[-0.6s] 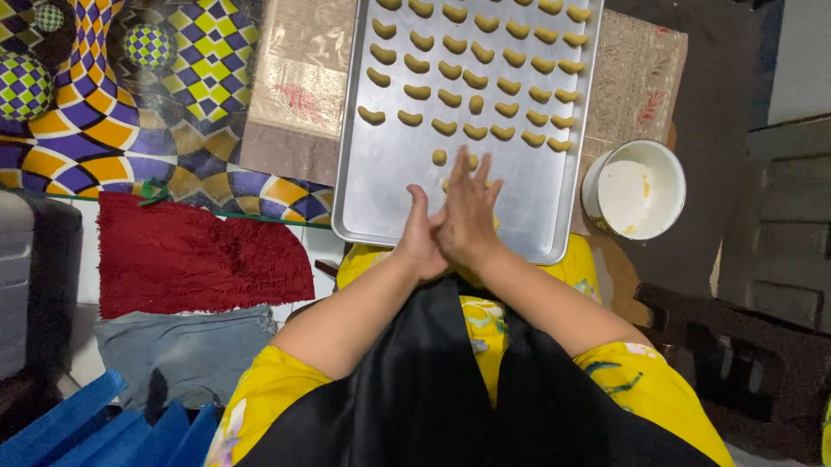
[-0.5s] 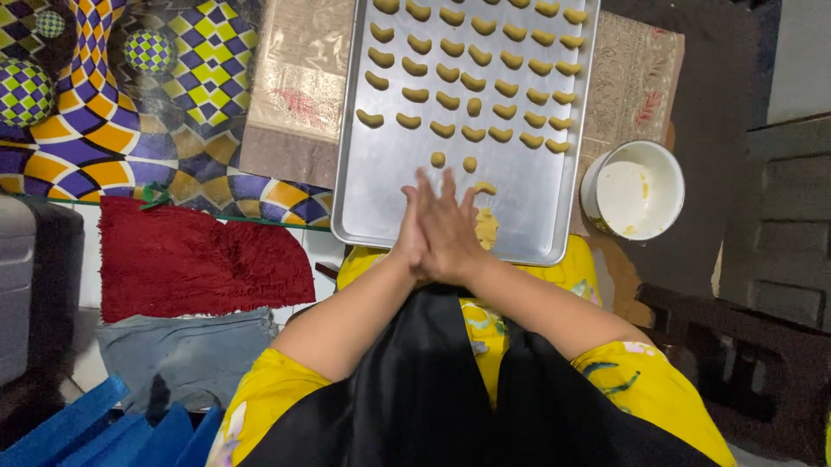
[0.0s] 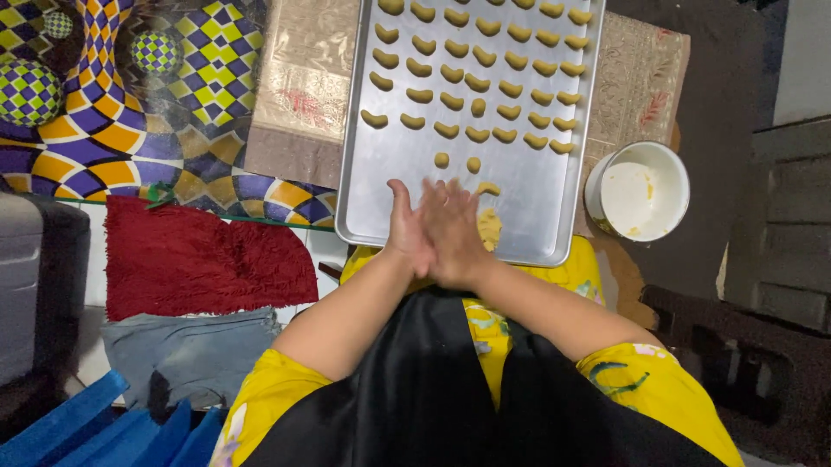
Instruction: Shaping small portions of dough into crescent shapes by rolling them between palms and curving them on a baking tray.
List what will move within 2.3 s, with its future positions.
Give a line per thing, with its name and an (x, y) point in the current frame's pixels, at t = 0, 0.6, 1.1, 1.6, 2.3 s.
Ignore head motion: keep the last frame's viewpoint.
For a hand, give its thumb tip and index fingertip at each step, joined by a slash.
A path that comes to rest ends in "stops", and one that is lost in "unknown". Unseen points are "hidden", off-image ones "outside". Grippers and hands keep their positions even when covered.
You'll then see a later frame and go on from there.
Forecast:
small piece of yellow dough: (432, 237) (437, 238) (486, 246) (523, 250) (509, 237)
left hand: (387, 180)/(456, 181) (410, 185)/(473, 195) (451, 184)/(508, 192) (501, 189)/(536, 192) (475, 205)/(516, 175)
right hand: (425, 267)/(430, 187) (430, 250)/(448, 179) (467, 259)/(499, 189) (506, 252)/(552, 174) (485, 221)/(525, 163)

